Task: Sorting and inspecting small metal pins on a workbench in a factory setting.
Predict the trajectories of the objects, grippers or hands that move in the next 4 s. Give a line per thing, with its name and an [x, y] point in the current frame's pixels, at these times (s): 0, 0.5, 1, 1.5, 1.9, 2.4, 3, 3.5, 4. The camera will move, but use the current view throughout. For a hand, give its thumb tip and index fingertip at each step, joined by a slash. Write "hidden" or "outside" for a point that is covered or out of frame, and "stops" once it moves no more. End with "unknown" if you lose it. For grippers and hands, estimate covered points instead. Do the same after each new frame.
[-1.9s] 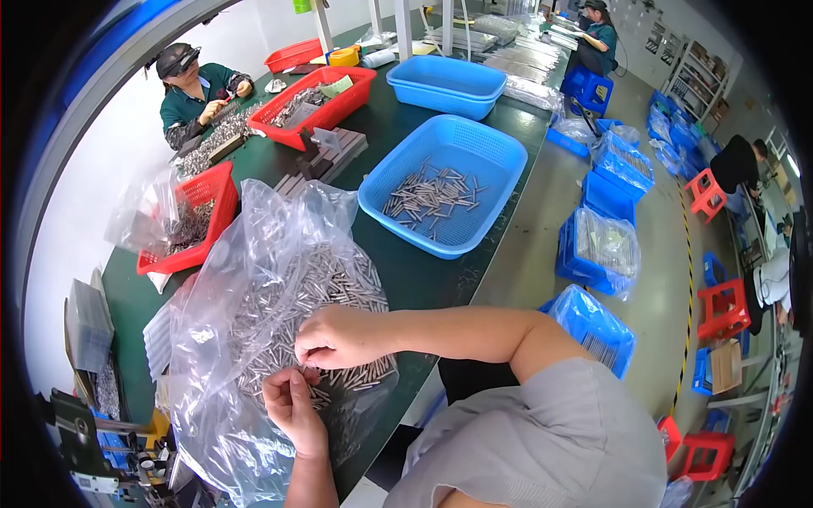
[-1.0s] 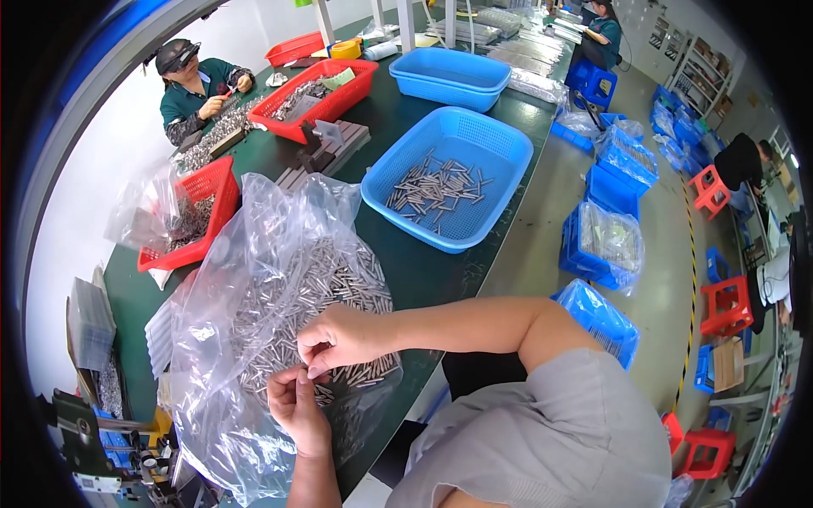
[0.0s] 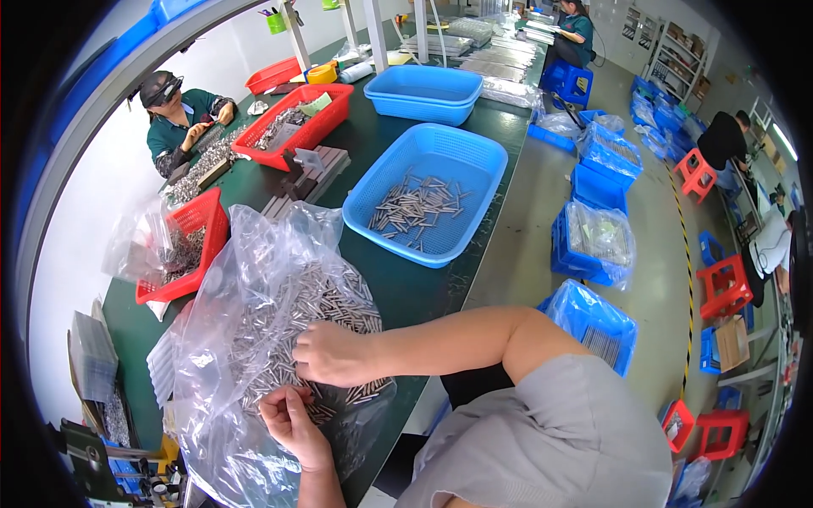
small metal pin: hidden [291, 384] [290, 385] [301, 390] [290, 364] hidden hidden hidden hidden
small metal pin: hidden hidden hidden hidden hidden hidden hidden [288, 385] [302, 374]
small metal ring gauge: [287, 389] [289, 388] [288, 389] [299, 398] [293, 389] [290, 388] [290, 386] [294, 389] [304, 378]
left hand: [289, 392]/[289, 394] [290, 391]/[292, 391] [288, 394]/[290, 392] [298, 396]/[298, 395] [291, 393]/[292, 393] [289, 390]/[291, 393] [290, 390]/[291, 391] [298, 390]/[297, 389] [299, 381]/[300, 378]
right hand: [318, 377]/[318, 370] [304, 382]/[300, 380] [302, 385]/[301, 379] [309, 398]/[315, 382] [295, 366]/[303, 353] [310, 362]/[314, 349] [303, 374]/[301, 366] [294, 379]/[295, 374] [302, 363]/[297, 356]

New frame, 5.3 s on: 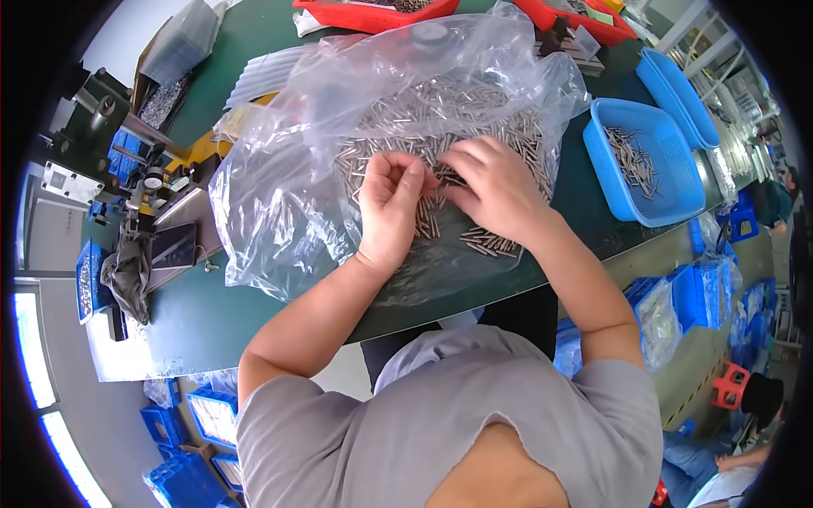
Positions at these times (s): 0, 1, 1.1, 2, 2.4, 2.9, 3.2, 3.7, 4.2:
small metal pin: hidden [468, 153] [468, 154] [431, 179] hidden hidden hidden hidden hidden
small metal pin: hidden hidden hidden hidden hidden hidden [448, 155] [428, 178] [421, 174]
small metal ring gauge: [422, 161] [450, 180] [450, 178] [422, 182] [429, 183] [412, 174] [415, 174] [417, 177] [406, 175]
left hand: [418, 165]/[416, 163] [442, 177]/[445, 176] [441, 178]/[446, 178] [419, 179]/[427, 175] [425, 182]/[426, 181] [409, 176]/[406, 177] [414, 177]/[411, 178] [414, 179]/[413, 179] [407, 175]/[407, 179]
right hand: [452, 187]/[447, 162] [470, 157]/[472, 155] [468, 161]/[470, 158] [436, 184]/[445, 177] [640, 129]/[648, 132] [429, 196]/[433, 191] [459, 160]/[465, 165] [436, 191]/[438, 185] [428, 184]/[429, 181]

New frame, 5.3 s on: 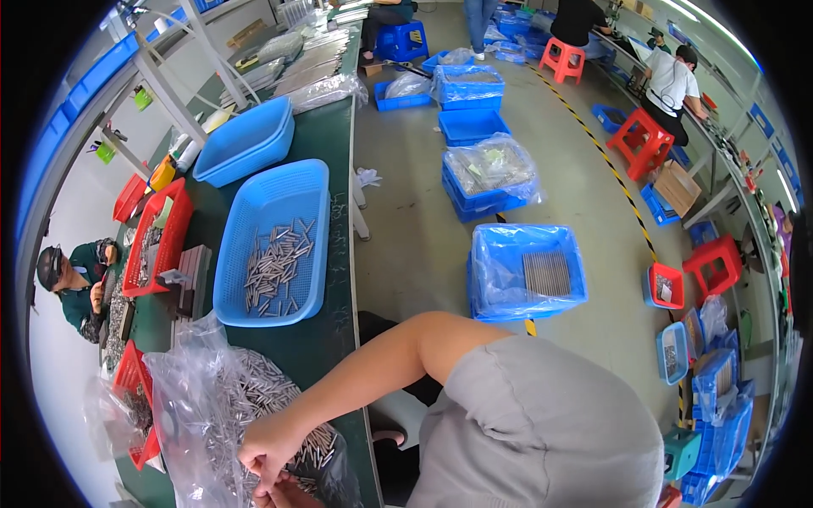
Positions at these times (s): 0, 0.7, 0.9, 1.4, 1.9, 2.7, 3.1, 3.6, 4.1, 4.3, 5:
small metal pin: hidden hidden hidden hidden [266, 469] [273, 477] [222, 426] hidden hidden hidden hidden
right hand: [279, 491]/[276, 473] [216, 321]/[221, 318] [225, 377]/[226, 374] [279, 456]/[279, 448] [276, 468]/[272, 467] [280, 477]/[278, 465] [228, 425]/[233, 415] [278, 451]/[270, 443] [283, 454]/[280, 446] [290, 457]/[286, 449] [259, 460]/[263, 456]

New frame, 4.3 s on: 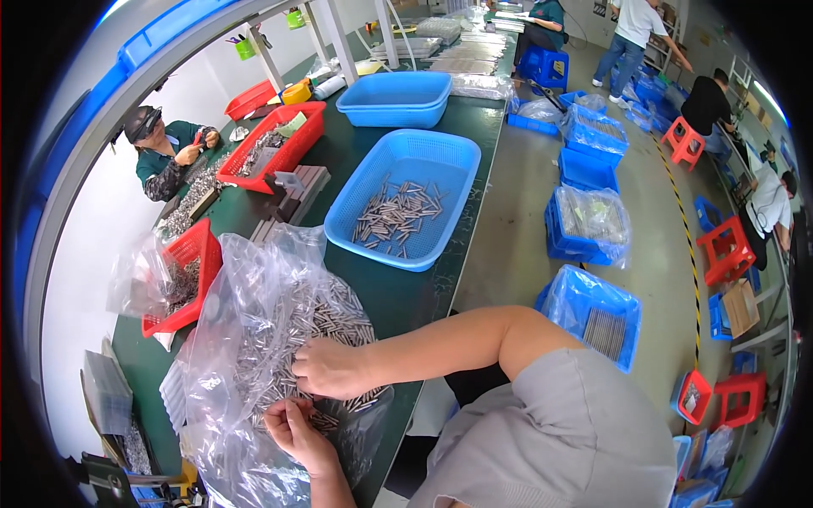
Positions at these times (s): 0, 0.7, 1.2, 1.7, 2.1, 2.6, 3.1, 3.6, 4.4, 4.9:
small metal pin: hidden [284, 379] [295, 386] [298, 391] [302, 392] [309, 392] [302, 325] hidden hidden hidden
small metal ring gauge: [288, 401] [288, 400] [292, 400] [297, 396] [299, 396] [306, 394] [304, 390] [297, 398] stops
left hand: [287, 403]/[290, 405] [288, 404]/[292, 405] [290, 404]/[294, 405] [297, 400]/[298, 400] [299, 400]/[300, 398] [306, 396]/[306, 395] [305, 396]/[305, 395] [296, 400]/[297, 402] stops
right hand: [317, 391]/[317, 383] [290, 380]/[295, 379] [299, 382]/[294, 381] [307, 395]/[298, 386] [306, 387]/[298, 380] [313, 390]/[313, 385] [303, 334]/[303, 330] [297, 353]/[300, 345] [316, 396]/[315, 389] [311, 398]/[311, 390]

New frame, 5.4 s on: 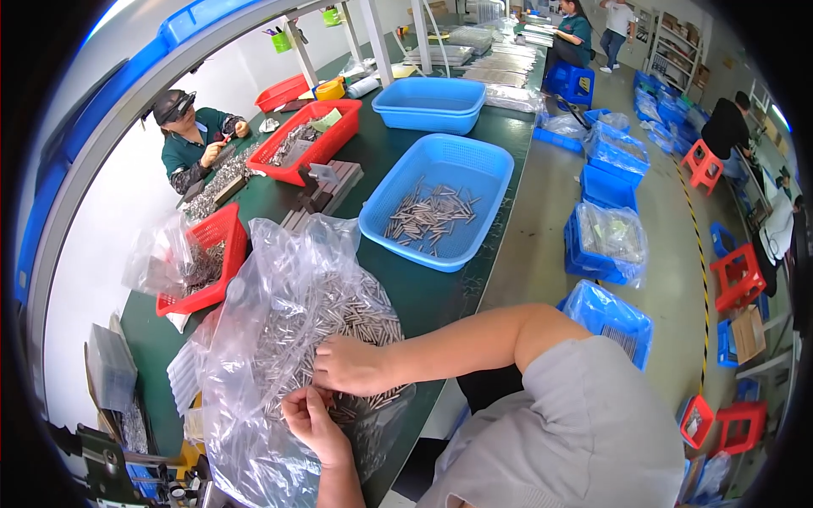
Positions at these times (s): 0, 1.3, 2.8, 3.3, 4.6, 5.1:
left hand: [310, 390]/[311, 393] [310, 392]/[310, 392] [304, 379]/[307, 374] [307, 386]/[310, 380] [303, 395]/[302, 392] [305, 394]/[304, 395]
right hand: [332, 386]/[334, 380] [319, 383]/[317, 376] [312, 365]/[306, 362] [312, 370]/[311, 369] [318, 291]/[323, 286] [633, 468]/[595, 455]

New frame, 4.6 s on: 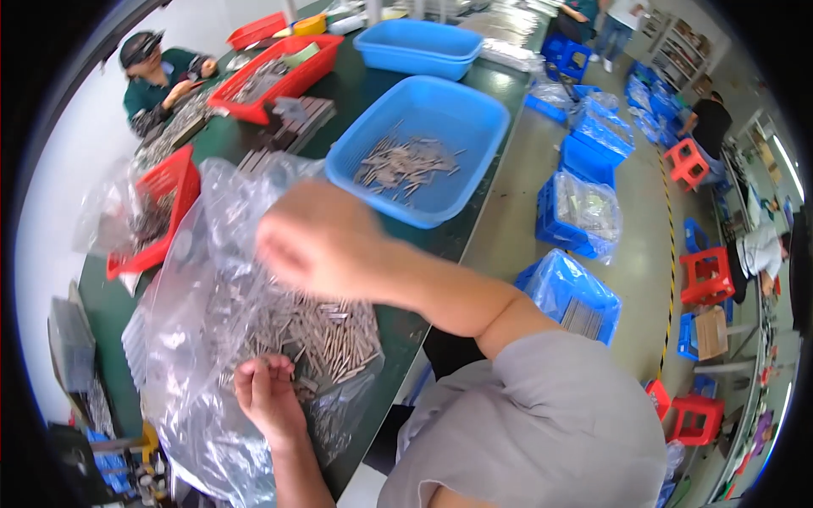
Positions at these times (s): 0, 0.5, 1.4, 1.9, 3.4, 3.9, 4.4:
small metal pin: hidden hidden hidden hidden [244, 333] [257, 366] [256, 359]
right hand: [274, 246]/[281, 241] [656, 491]/[620, 476] [696, 505]/[664, 497] [345, 444]/[346, 418] [260, 346]/[258, 339] [267, 361]/[264, 359] [268, 360]/[266, 355]

